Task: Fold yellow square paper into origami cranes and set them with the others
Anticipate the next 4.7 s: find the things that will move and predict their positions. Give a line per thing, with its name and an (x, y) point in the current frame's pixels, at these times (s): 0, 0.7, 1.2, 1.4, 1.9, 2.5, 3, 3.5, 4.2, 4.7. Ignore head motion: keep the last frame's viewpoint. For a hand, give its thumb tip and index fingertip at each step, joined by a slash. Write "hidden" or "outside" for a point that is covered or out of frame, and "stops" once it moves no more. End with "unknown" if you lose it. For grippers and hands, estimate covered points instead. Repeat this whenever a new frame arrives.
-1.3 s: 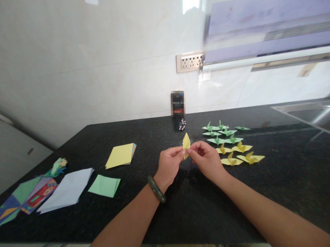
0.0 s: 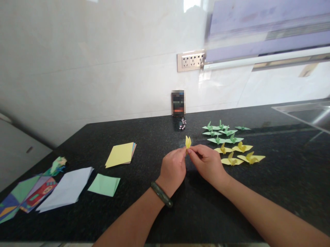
yellow folded origami paper: (188, 143) (188, 143) (188, 145) (188, 146) (186, 145) (188, 146) (186, 148) (186, 148) stops

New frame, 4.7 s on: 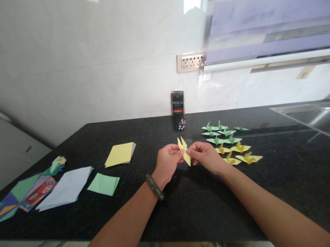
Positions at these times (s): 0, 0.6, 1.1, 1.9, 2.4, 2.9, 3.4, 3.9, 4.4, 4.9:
left hand: (187, 150)/(184, 149) (186, 149)/(184, 152) (185, 147)/(186, 152) (186, 149)/(186, 157) (189, 151)/(186, 158) (189, 151)/(186, 160) (186, 149)/(185, 154) (188, 151)/(186, 156) (187, 151)/(186, 156) (190, 153)/(187, 154)
right hand: (186, 152)/(190, 155) (185, 153)/(188, 153) (187, 151)/(186, 151) (188, 148)/(188, 149) (188, 149)/(191, 154) (188, 150)/(190, 154) (189, 146)/(191, 150) (187, 150)/(187, 153) (190, 148)/(191, 150) (187, 148)/(191, 152)

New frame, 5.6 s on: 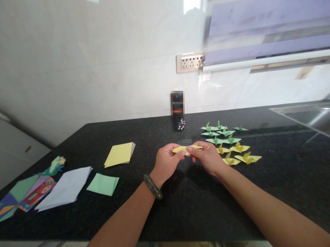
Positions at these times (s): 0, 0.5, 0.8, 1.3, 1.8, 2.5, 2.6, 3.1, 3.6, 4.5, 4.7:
yellow folded origami paper: (186, 150) (187, 151) (183, 147) (181, 147) (180, 146) (180, 151) (178, 151) (178, 149) (179, 149) (186, 147) (187, 147)
left hand: (185, 152)/(183, 150) (191, 154)/(189, 154) (185, 149)/(186, 153) (188, 151)/(188, 149) (188, 149)/(187, 149) (185, 149)/(185, 154) (183, 147)/(183, 152) (185, 148)/(182, 153) (179, 145)/(178, 153) (191, 155)/(187, 156) (190, 155)/(187, 158)
right hand: (186, 149)/(190, 153) (187, 147)/(188, 149) (186, 149)/(190, 148) (189, 149)/(187, 152) (188, 150)/(185, 153) (185, 151)/(187, 155) (184, 151)/(187, 154) (183, 154)/(186, 160) (183, 153)/(188, 160) (186, 150)/(189, 149) (186, 151)/(189, 150)

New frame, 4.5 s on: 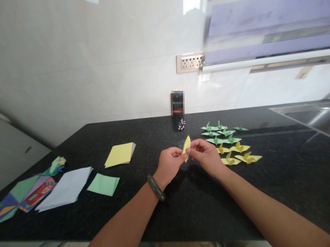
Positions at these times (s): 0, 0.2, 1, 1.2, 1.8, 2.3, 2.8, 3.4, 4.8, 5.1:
left hand: (191, 155)/(187, 156) (190, 155)/(187, 158) (191, 154)/(189, 157) (190, 154)/(189, 156) (188, 150)/(189, 157) (187, 153)/(190, 157) (187, 150)/(189, 153) (187, 149)/(187, 153) (185, 148)/(184, 149) (185, 150)/(183, 154)
right hand: (187, 150)/(190, 149) (186, 151)/(189, 150) (187, 151)/(189, 153) (188, 151)/(187, 153) (190, 152)/(188, 153) (191, 151)/(185, 153) (191, 153)/(184, 153) (191, 153)/(186, 152) (185, 154)/(188, 154) (184, 154)/(189, 158)

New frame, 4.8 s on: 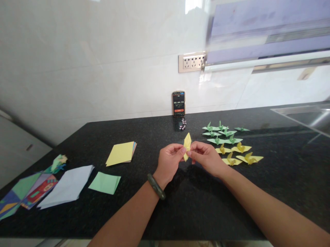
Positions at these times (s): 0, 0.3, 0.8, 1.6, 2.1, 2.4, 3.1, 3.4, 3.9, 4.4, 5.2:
yellow folded origami paper: (187, 146) (187, 148) (187, 146) (188, 148) (189, 153) (191, 157) (188, 154) (187, 155) (187, 152) (186, 152) (188, 149)
right hand: (187, 153)/(189, 154) (185, 153)/(190, 157) (190, 147)/(189, 150) (188, 150)/(188, 148) (190, 151)/(189, 149) (192, 151)/(192, 154) (188, 150)/(188, 152) (188, 151)/(189, 155) (189, 148)/(190, 153) (189, 149)/(187, 152) (191, 150)/(191, 153)

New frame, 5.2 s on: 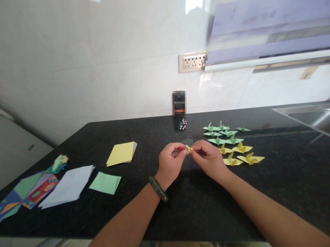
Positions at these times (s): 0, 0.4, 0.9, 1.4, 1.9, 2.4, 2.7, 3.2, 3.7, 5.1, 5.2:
left hand: (187, 150)/(185, 148) (187, 151)/(187, 150) (191, 154)/(192, 151) (184, 150)/(187, 153) (190, 151)/(190, 153) (186, 149)/(186, 154) (190, 153)/(188, 154) (193, 153)/(191, 155) (197, 160)/(196, 164) (190, 154)/(188, 161) (190, 154)/(188, 162)
right hand: (191, 151)/(192, 153) (191, 150)/(192, 154) (191, 150)/(190, 154) (189, 151)/(187, 144) (189, 150)/(192, 153) (185, 155)/(189, 158) (190, 148)/(191, 152) (187, 151)/(191, 155) (188, 155)/(198, 160) (188, 152)/(191, 149) (187, 153)/(192, 149)

